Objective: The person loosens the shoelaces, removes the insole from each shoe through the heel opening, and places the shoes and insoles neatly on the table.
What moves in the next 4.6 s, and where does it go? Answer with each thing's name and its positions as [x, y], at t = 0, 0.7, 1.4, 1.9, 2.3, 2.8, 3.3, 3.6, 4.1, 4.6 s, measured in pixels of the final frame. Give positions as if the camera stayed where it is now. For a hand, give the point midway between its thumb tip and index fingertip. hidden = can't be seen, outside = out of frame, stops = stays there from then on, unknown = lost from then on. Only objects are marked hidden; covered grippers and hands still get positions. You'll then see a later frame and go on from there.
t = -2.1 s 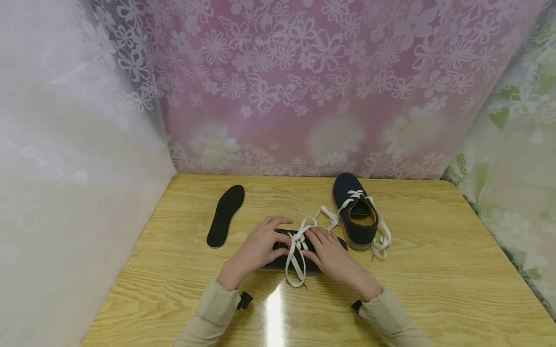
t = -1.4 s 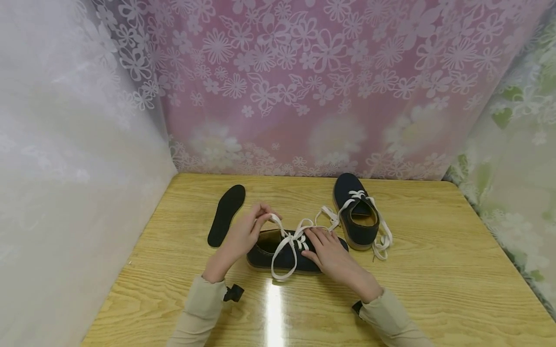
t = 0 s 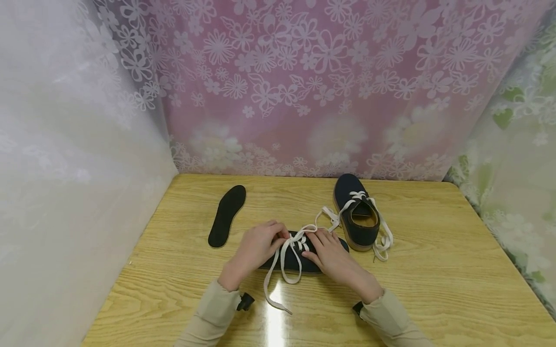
left hand: [293, 239] [273, 221] [296, 236] [278, 214] [263, 204] [293, 233] [290, 236] [282, 214] [291, 205] [300, 232]

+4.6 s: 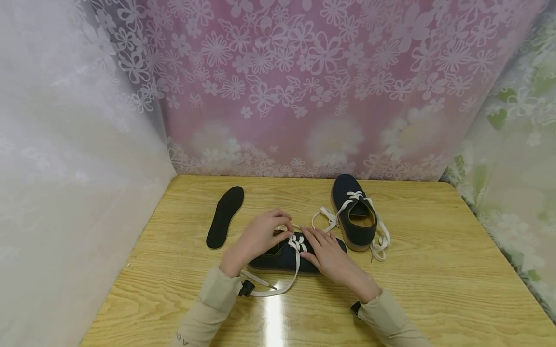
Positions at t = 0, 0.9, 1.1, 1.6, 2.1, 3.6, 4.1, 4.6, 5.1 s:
white shoelace: [296, 244] [295, 244] [296, 244] [295, 243] [292, 238] [296, 242] [297, 236] [299, 240] [295, 229]
left hand: [298, 233] [293, 227] [295, 225] [297, 228] [292, 210] [303, 228] [308, 214] [303, 236] [304, 196]

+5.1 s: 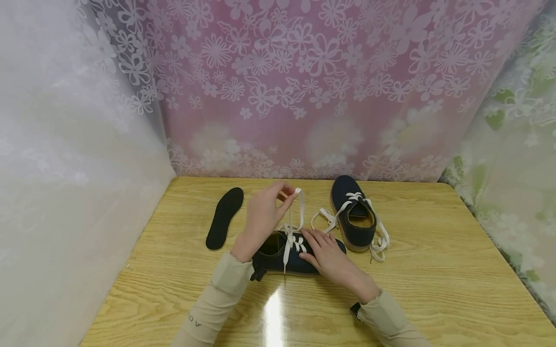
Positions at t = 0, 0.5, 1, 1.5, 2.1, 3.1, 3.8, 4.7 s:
white shoelace: [295, 229] [295, 239] [296, 240] [297, 237] [298, 241] stops
left hand: [303, 197] [305, 227] [302, 224] [310, 211] [296, 241] [304, 230] [305, 238] [297, 223]

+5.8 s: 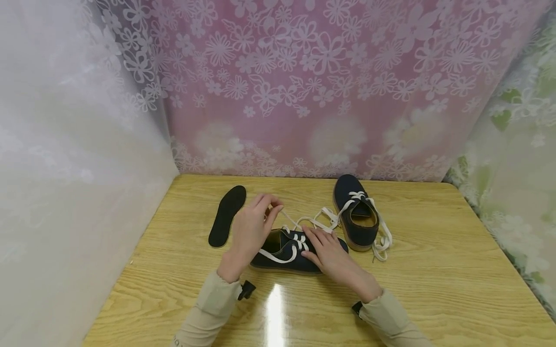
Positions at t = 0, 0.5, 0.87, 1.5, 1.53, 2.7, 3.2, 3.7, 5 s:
white shoelace: [298, 239] [298, 241] [299, 242] [299, 240] [299, 240] [302, 245] [300, 242] [302, 256] [299, 253]
left hand: [289, 207] [285, 202] [295, 223] [287, 198] [287, 197] [312, 237] [309, 217] [311, 264] [280, 241]

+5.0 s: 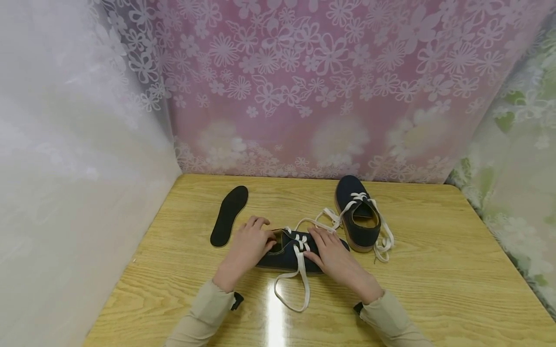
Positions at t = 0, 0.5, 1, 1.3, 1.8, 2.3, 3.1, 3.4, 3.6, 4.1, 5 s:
black insole: hidden hidden hidden hidden [274, 236] [259, 232] [263, 237] [257, 234] [250, 231] [241, 204] [255, 222]
left hand: [282, 241] [280, 243] [282, 239] [281, 245] [283, 221] [265, 215] [270, 240] [260, 235] [251, 232] [243, 210] [262, 226]

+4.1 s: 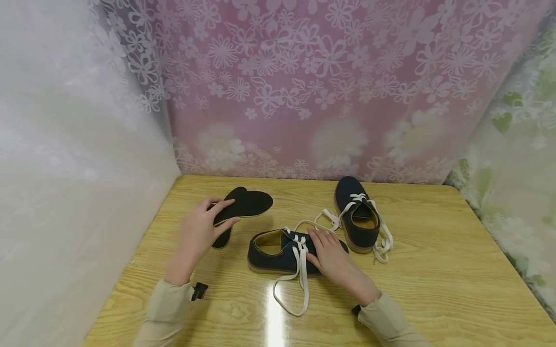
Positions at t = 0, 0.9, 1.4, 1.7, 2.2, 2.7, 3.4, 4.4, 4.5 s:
black insole: [241, 205] [254, 224] [256, 219] [249, 218] stops
left hand: [243, 211] [261, 227] [262, 228] [257, 225] [261, 225] [289, 220] [299, 232] [292, 246] [294, 248]
right hand: [313, 242] [313, 242] [313, 242] [313, 242] [313, 242] [307, 256] [300, 297] [325, 258] [327, 255]

